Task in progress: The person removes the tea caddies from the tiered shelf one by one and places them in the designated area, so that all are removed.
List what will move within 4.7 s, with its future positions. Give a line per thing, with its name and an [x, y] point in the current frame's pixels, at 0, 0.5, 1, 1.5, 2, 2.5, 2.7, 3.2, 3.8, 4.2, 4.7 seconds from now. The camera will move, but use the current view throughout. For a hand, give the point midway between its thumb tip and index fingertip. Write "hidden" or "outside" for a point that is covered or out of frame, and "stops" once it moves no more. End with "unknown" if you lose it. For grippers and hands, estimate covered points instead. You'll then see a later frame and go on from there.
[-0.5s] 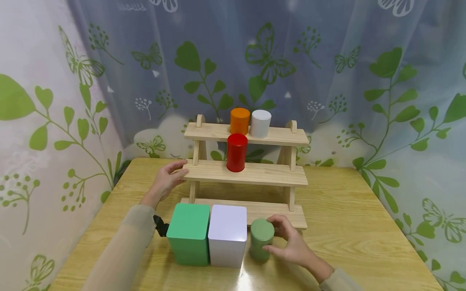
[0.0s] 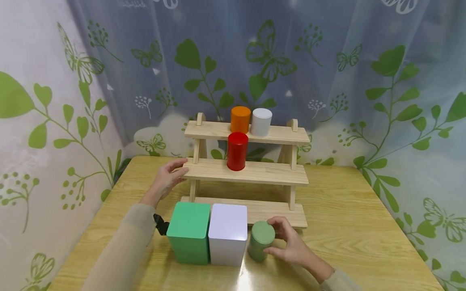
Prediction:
right hand: [265, 232] [265, 231] [273, 226] [280, 218] [283, 205] [280, 193] [275, 188] [268, 176] [260, 165] [255, 158] [248, 147]

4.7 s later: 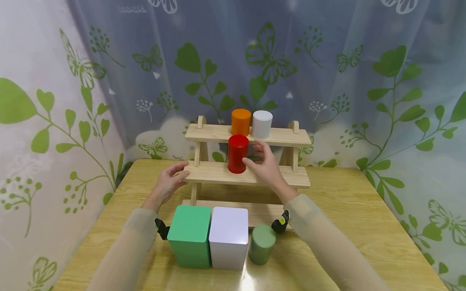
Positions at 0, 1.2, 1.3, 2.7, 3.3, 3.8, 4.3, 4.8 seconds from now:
red cylindrical tea caddy: [237, 154] [237, 154] [238, 153] [251, 162] [264, 166] [275, 172] [283, 181] [287, 194]
right hand: [249, 149] [238, 145] [238, 145] [251, 152] [266, 157] [277, 162] [284, 170] [287, 182]

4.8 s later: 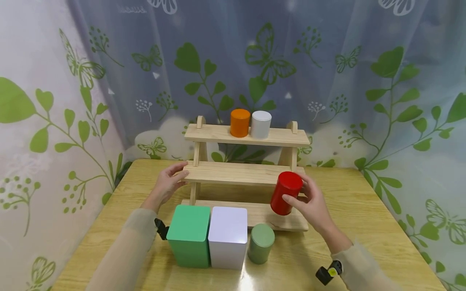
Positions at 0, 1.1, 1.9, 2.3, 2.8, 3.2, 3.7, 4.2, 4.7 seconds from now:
red cylindrical tea caddy: [286, 193] [290, 222] [288, 239] [288, 246] stops
right hand: [286, 182] [289, 211] [284, 228] [286, 235] [286, 237] [293, 231] [299, 217] [299, 204] [296, 195]

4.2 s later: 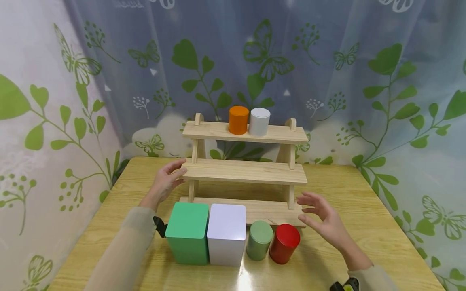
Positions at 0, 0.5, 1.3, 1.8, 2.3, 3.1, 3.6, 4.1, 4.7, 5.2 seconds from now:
right hand: [297, 202] [294, 192] [287, 169] [285, 154] [279, 138] [272, 124] [267, 116] [262, 117] stops

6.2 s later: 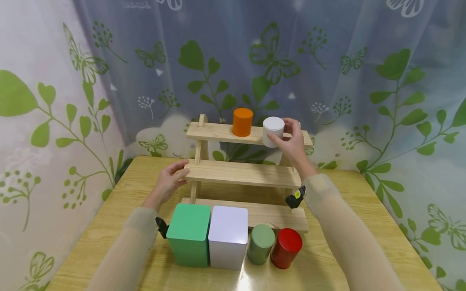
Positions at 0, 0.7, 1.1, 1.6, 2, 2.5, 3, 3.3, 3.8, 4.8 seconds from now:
white cylindrical tea caddy: [273, 132] [276, 148] [278, 159] [283, 171] [289, 181] [298, 194] [308, 205] [312, 218] [317, 235] [312, 253]
right hand: [273, 128] [276, 143] [279, 154] [284, 166] [291, 175] [299, 188] [309, 198] [313, 210] [318, 226] [311, 243]

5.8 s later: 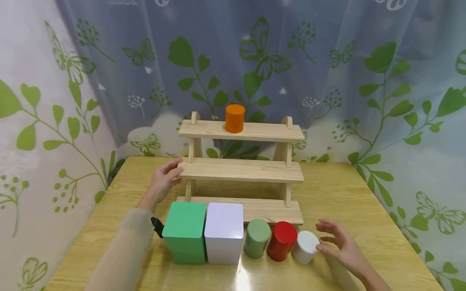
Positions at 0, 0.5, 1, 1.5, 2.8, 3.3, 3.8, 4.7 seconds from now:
right hand: [314, 228] [316, 217] [309, 202] [301, 190] [272, 158] [261, 148] [253, 140] [247, 116]

